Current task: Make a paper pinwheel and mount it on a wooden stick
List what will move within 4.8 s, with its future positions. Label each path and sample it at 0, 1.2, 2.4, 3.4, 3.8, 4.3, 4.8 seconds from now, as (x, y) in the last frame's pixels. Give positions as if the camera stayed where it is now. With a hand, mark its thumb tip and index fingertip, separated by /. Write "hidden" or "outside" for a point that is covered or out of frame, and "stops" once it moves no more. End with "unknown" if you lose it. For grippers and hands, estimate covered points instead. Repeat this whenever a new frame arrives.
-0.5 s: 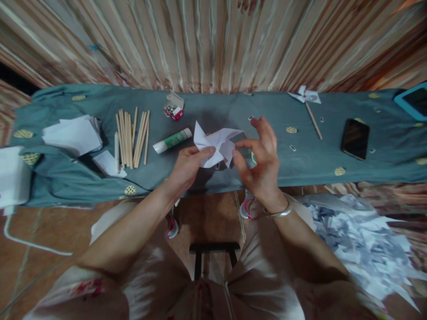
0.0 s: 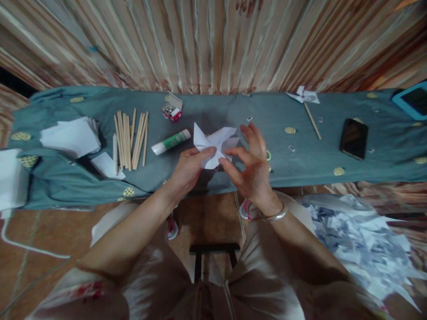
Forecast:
left hand: (219, 148)/(217, 150) (222, 151)/(218, 153) (219, 152)/(218, 151) (220, 154)/(217, 156) stops
right hand: (220, 160)/(224, 157) (223, 156)/(226, 160) (235, 151)/(236, 147) (228, 155)/(221, 152) (225, 157)/(217, 153) (223, 157)/(218, 156) (222, 160)/(216, 157)

